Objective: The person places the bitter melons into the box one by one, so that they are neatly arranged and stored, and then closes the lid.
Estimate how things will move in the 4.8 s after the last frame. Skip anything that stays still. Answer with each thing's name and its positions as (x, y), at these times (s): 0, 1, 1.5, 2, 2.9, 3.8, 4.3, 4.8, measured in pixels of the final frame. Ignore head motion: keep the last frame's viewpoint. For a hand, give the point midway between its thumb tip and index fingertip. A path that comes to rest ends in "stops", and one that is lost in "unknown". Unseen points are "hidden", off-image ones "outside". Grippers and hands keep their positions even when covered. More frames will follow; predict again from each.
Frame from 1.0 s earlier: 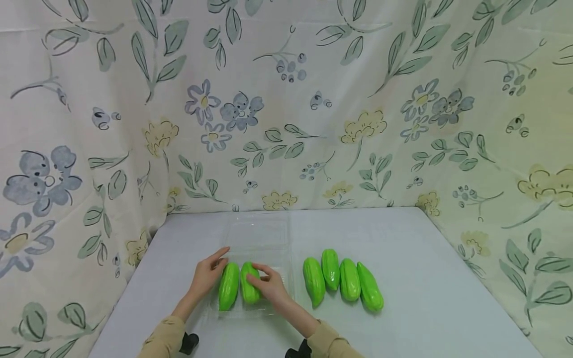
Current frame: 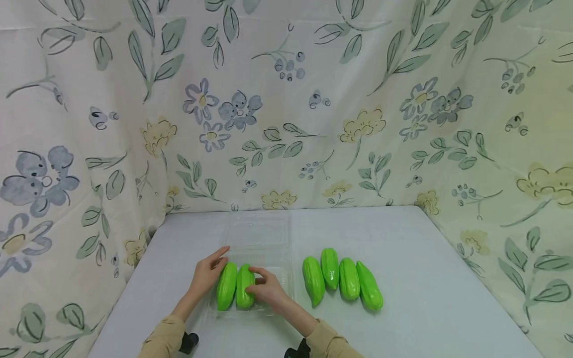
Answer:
right hand: (245, 281) (243, 284) (243, 284) (243, 284) (246, 280) (250, 277) (255, 268) (268, 262)

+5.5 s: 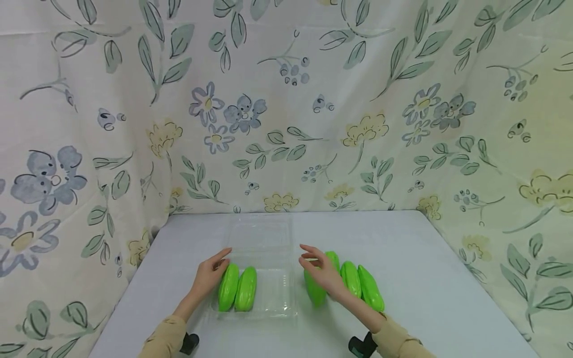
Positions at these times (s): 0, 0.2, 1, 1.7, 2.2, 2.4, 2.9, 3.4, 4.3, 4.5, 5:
right hand: (298, 254) (307, 255) (348, 249) (369, 253) (364, 270) (362, 276) stops

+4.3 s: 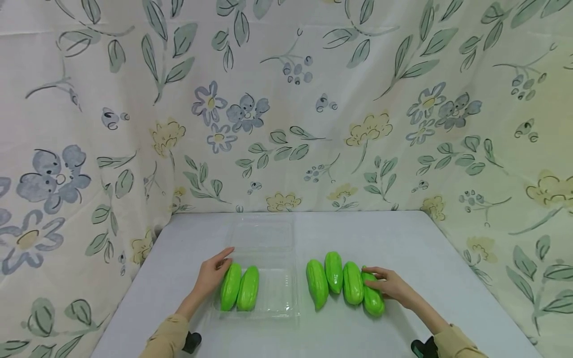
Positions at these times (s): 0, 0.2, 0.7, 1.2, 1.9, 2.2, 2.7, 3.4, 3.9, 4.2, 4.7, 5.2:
green bitter melon with pointed tip: (373, 293) (373, 293) (372, 294) (372, 294) (372, 287) (372, 280) (371, 268) (361, 263) (349, 262) (342, 262) (332, 264) (322, 267)
right hand: (364, 279) (365, 279) (365, 279) (366, 279) (368, 271) (370, 266) (368, 254) (360, 248) (348, 247) (343, 247) (333, 249) (322, 252)

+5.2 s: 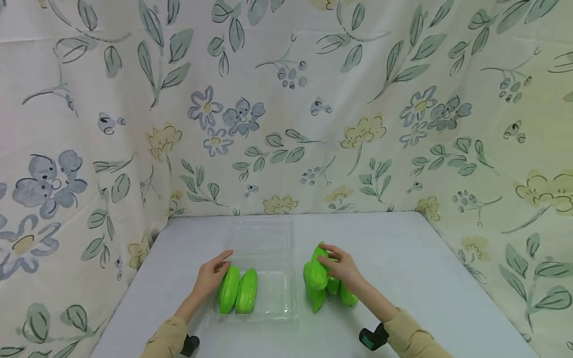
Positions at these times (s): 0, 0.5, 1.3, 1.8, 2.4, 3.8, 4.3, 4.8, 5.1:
green bitter melon with pointed tip: (319, 267) (309, 270) (293, 275) (285, 280) (273, 283) (264, 288) stops
right hand: (318, 253) (309, 254) (294, 260) (284, 264) (273, 268) (260, 277) stops

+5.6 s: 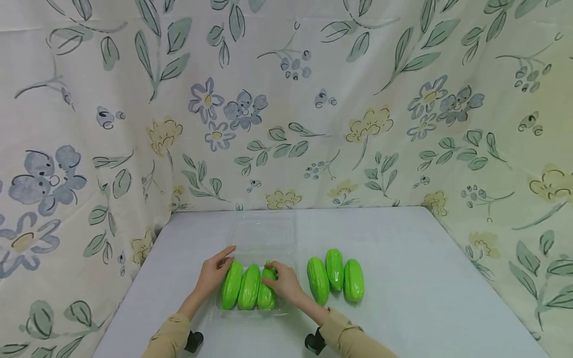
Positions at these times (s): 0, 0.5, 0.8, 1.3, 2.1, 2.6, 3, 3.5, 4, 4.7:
right hand: (262, 275) (262, 275) (262, 275) (263, 275) (266, 268) (275, 263) (286, 262) (299, 262) (315, 263) (340, 253)

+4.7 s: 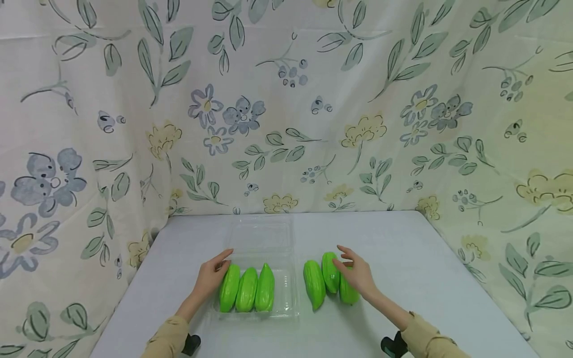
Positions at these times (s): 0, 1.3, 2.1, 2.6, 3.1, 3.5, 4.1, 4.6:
right hand: (336, 255) (348, 263) (344, 270) stops

